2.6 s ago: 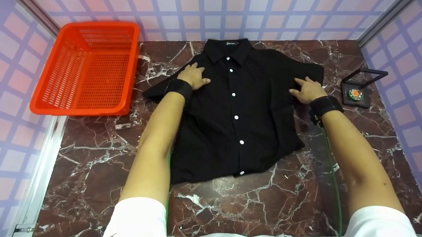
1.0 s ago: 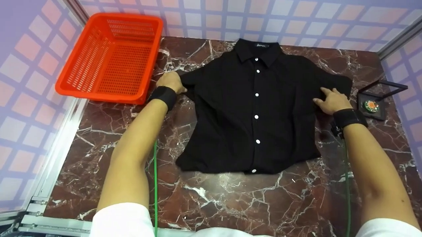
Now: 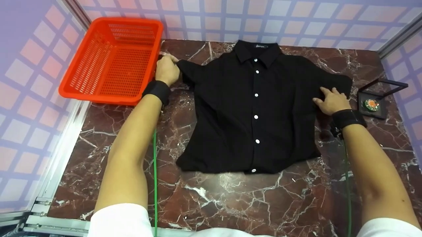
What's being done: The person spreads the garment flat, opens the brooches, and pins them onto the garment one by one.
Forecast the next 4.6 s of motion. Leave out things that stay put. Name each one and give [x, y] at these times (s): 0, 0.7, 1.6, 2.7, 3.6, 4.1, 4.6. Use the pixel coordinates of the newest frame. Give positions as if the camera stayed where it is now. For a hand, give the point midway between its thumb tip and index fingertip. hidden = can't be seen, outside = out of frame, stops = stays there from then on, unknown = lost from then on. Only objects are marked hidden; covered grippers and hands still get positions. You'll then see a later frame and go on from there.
left hand: [174, 61] [177, 59] [176, 79] [180, 81] [195, 148] unknown
right hand: [314, 90] [314, 90] [314, 90] [313, 90] [244, 107] [233, 120] [233, 123]

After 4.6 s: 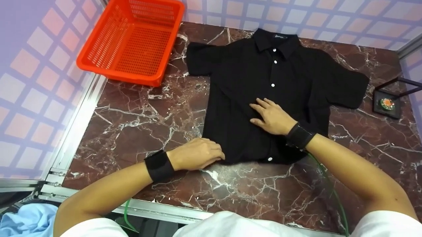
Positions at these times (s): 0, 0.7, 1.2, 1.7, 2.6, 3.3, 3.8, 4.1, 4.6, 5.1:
left hand: [220, 156] [223, 151] [225, 152] [250, 127] [283, 125] [282, 125] [281, 120] [282, 121] unknown
right hand: [249, 110] [250, 112] [272, 105] [326, 111] [323, 143] [331, 137] [340, 137] [338, 145] [343, 143] [336, 152]

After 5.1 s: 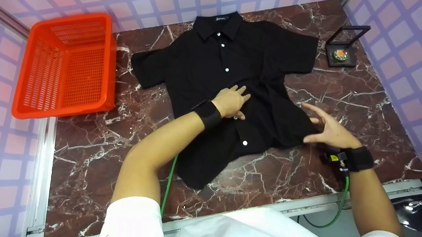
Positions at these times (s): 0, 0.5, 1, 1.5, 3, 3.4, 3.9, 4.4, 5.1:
black short-sleeved button shirt: [231, 87] [231, 87] [231, 87] [231, 87] [230, 93] [230, 93] [230, 96] stops
right hand: [302, 119] [300, 127] [312, 130] [314, 137] [295, 153] [297, 159] [296, 161] [298, 137] [313, 86]

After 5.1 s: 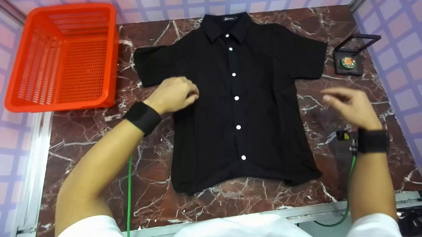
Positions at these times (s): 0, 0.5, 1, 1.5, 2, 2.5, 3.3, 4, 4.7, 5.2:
round green and orange brooch: [348, 63] [348, 63] [347, 62] [345, 62] [350, 60] [351, 55] [327, 51] [296, 54] [290, 55] [284, 53]
left hand: [195, 94] [206, 62] [241, 69] [242, 78] unknown
right hand: [321, 94] [345, 60] [345, 52] [341, 57] [345, 59] [348, 51] [323, 50] [293, 51] [287, 52] [283, 51]

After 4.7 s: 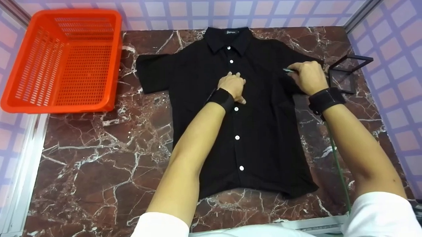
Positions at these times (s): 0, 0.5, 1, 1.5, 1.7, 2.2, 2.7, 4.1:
round green and orange brooch: [289, 70] [283, 68] [276, 67] [270, 70] [270, 70] [267, 69] [265, 68] [262, 68]
left hand: [242, 89] [247, 78] [254, 74] [252, 73] [252, 72] stops
right hand: [286, 67] [282, 66] [274, 65] [270, 68] [269, 68] [268, 68] [266, 67] [262, 68]

